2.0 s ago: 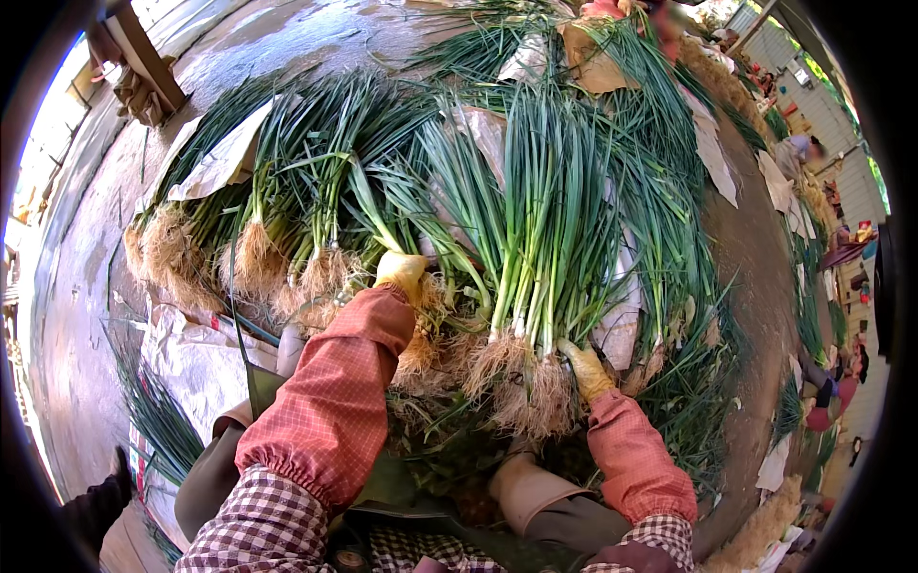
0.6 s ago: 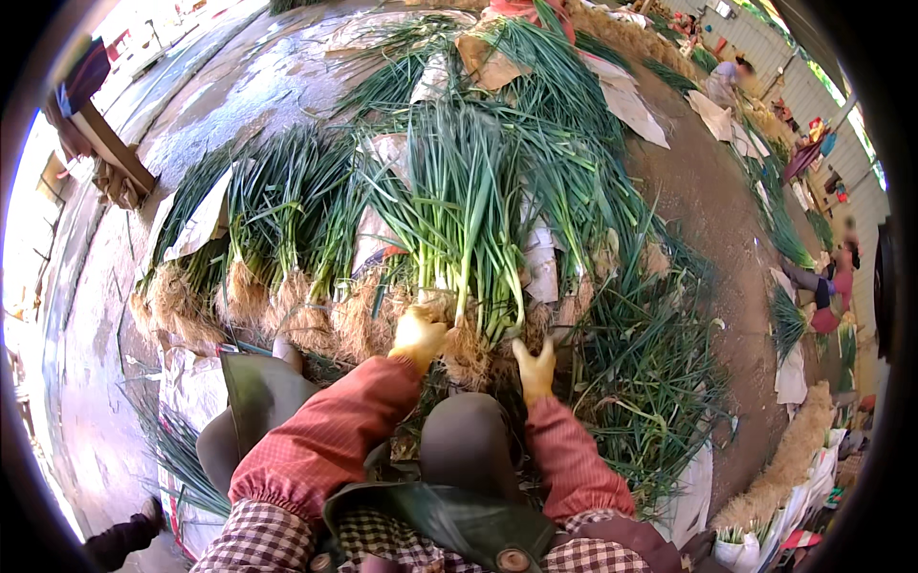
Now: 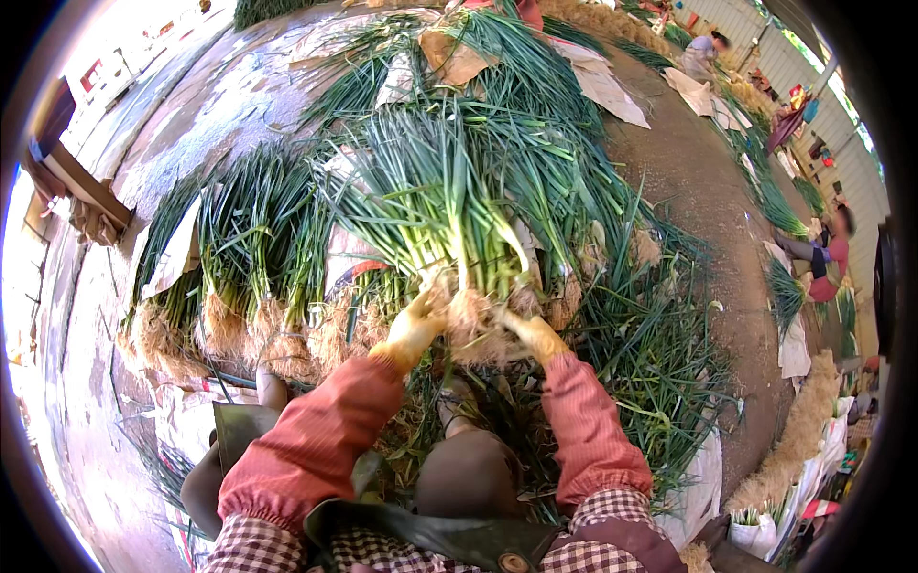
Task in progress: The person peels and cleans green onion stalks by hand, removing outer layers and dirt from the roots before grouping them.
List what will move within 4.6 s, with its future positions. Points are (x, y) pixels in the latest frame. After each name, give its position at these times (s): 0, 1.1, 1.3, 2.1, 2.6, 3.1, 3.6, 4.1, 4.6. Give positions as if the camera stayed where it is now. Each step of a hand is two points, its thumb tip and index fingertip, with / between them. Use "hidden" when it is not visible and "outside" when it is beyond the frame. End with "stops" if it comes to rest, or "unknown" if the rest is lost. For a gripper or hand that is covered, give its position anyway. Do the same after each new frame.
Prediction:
bunch of peeled green onions: hidden hidden hidden hidden (433, 302) (438, 322) (442, 316) (457, 335) (447, 323)
left hand: (453, 320)/(436, 292) (425, 361)/(433, 350) (445, 344)/(451, 338) (381, 401)/(386, 392) (406, 382)/(420, 381) (409, 371)/(422, 388) (420, 390)/(416, 383) (413, 375)/(418, 381) (422, 397)/(424, 396)
right hand: (513, 309)/(517, 316) (505, 331)/(506, 317) (457, 363)/(458, 338) (509, 325)/(522, 317) (426, 356)/(429, 362) (396, 484)/(394, 478) (442, 364)/(454, 363) (587, 335)/(576, 312) (467, 362)/(461, 363)

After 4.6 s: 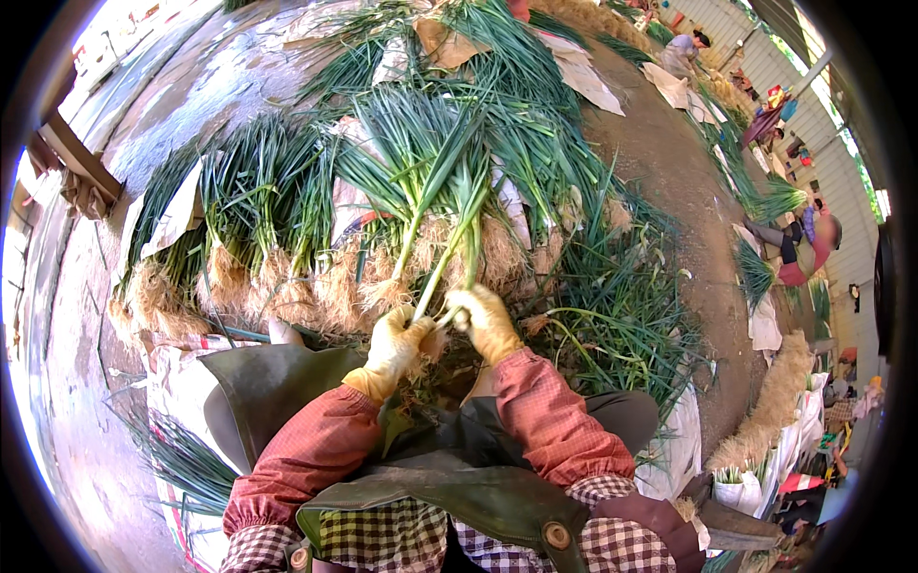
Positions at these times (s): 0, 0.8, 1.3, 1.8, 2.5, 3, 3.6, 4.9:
bunch of peeled green onions: (449, 252) (443, 256) (343, 213) (410, 253) (456, 251) (443, 259) (412, 260) (422, 266)
left hand: (428, 320)/(429, 321) (408, 302)/(413, 297) (365, 281)/(374, 302) (400, 308)/(403, 305) (431, 323)/(433, 318) (455, 342)/(455, 344) (443, 357)/(436, 344) (452, 350)/(449, 343)
right hand: (467, 287)/(461, 289) (404, 325)/(403, 323) (400, 267)/(411, 274) (440, 275)/(427, 276) (450, 268)/(432, 271) (477, 368)/(487, 369) (443, 284)/(441, 288) (441, 310)/(448, 309)

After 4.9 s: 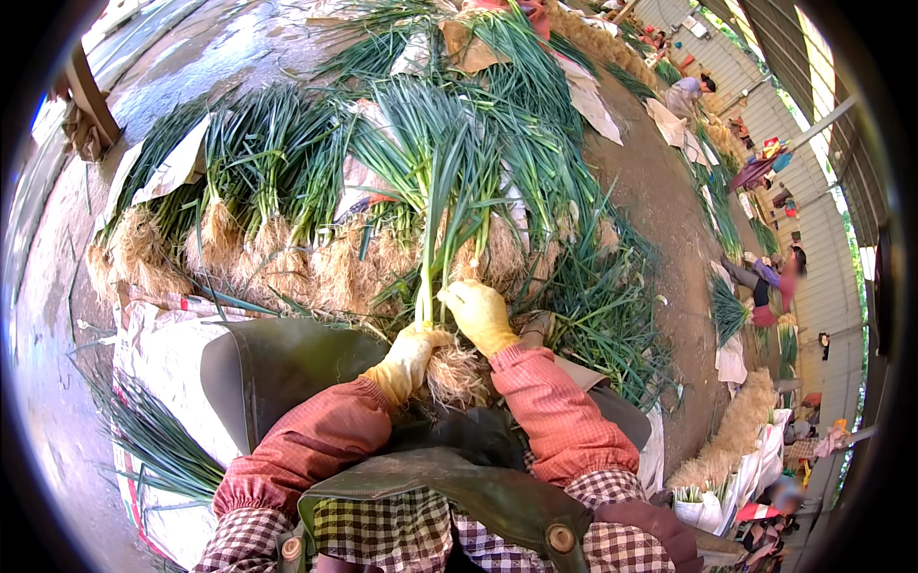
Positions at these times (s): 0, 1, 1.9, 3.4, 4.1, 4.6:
left hand: (452, 336)/(448, 330) (450, 325)/(441, 315) (444, 329)/(439, 315) (439, 330)/(434, 309) (437, 335)/(434, 323) (440, 336)/(438, 319)
right hand: (447, 295)/(452, 296) (504, 312)/(498, 314) (445, 275)/(450, 285) (436, 335)/(441, 334) (445, 293)/(443, 293) (440, 336)/(444, 331)

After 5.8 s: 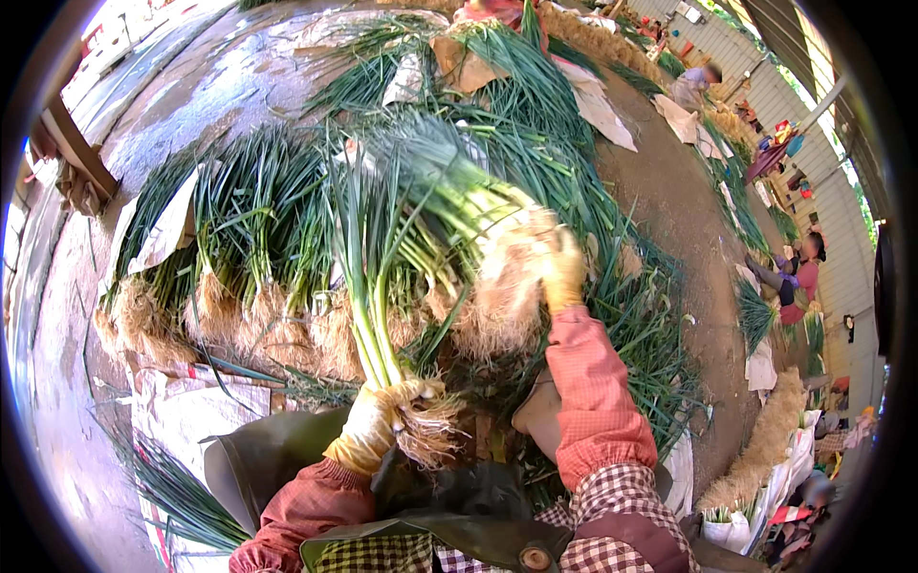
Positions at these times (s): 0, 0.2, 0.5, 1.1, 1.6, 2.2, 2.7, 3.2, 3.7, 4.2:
bunch of peeled green onions: (370, 308) (375, 308) (372, 316) (380, 317) (396, 333) (414, 330) (404, 344) (385, 339) (377, 327) (396, 335)
loose bundle of unpeeled green onions: (470, 203) (490, 249) (478, 260) (485, 275) stops
thin green onion stalk: hidden hidden hidden hidden hidden hidden (490, 349) (667, 347) hidden hidden
left hand: (413, 385)/(414, 386) (422, 386)/(422, 386) (421, 387)/(423, 386) (434, 391)/(435, 390) (426, 413)/(418, 397) (441, 409)/(434, 390) (441, 407)/(438, 408) (429, 401)/(431, 398) (428, 395)/(432, 384) (429, 407)/(428, 395)
right hand: (534, 239)/(539, 236) (539, 316)/(549, 312) (532, 350)/(545, 337) (437, 357)/(438, 356) (426, 394)/(438, 382) (447, 395)/(461, 390) (473, 384)/(468, 390) (609, 371)/(600, 369) (475, 329)/(477, 332) (443, 361)/(457, 372)

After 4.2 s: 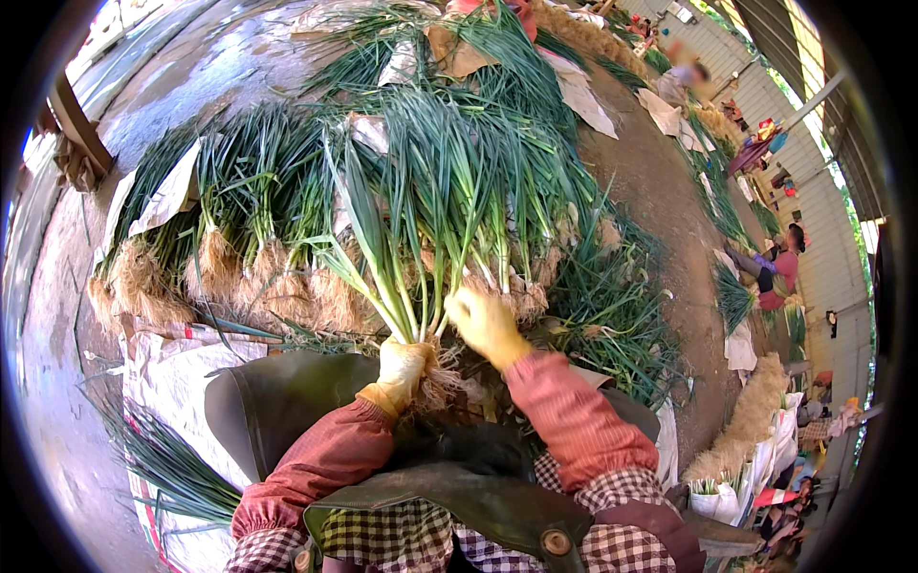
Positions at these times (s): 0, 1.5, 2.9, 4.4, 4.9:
bunch of peeled green onions: (399, 279) (417, 292) (422, 281) (425, 274) (404, 281)
left hand: (429, 348)/(427, 337) (449, 359)/(452, 364) (445, 357)/(451, 355) (453, 356)/(455, 363) (443, 366)/(442, 361)
right hand: (443, 302)/(455, 315) (458, 319)/(457, 321) (445, 317)/(443, 321) (466, 313)/(462, 316) (502, 302)/(518, 291)

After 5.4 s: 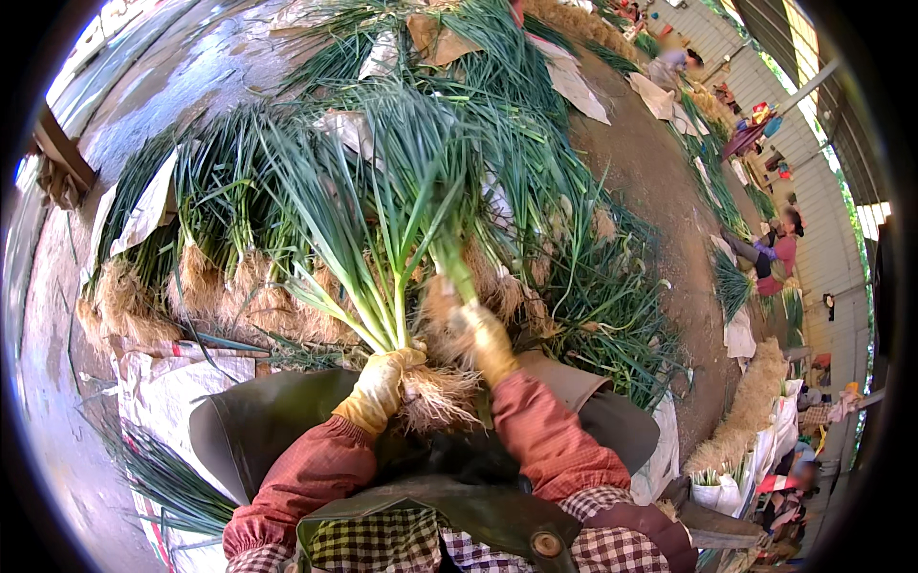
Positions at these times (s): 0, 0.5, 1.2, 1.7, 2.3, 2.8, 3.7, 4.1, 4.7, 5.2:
bunch of peeled green onions: (377, 286) (376, 287) (380, 295) (378, 294) (344, 286) (379, 292) (398, 296) (390, 291) (396, 295) (384, 302)
loose bundle of unpeeled green onions: (452, 229) (438, 247) (438, 247) (438, 247) (431, 227) (458, 252) stops
left hand: (417, 357)/(420, 348) (420, 361)/(419, 352) (425, 364)/(427, 360) (430, 368)/(436, 361) (399, 341)/(409, 332) (426, 355)/(433, 351) (438, 370)/(442, 371) (423, 356)/(426, 356) (432, 368)/(437, 369) (423, 365)/(429, 364)
right hand: (470, 306)/(462, 305) (453, 266)/(454, 271) (556, 280)/(548, 279) (549, 253)/(540, 257) (441, 276)/(445, 276) (453, 299)/(445, 303) (613, 250)/(612, 248) (442, 338)/(435, 339) (434, 338)/(436, 337) (434, 325)/(420, 342)

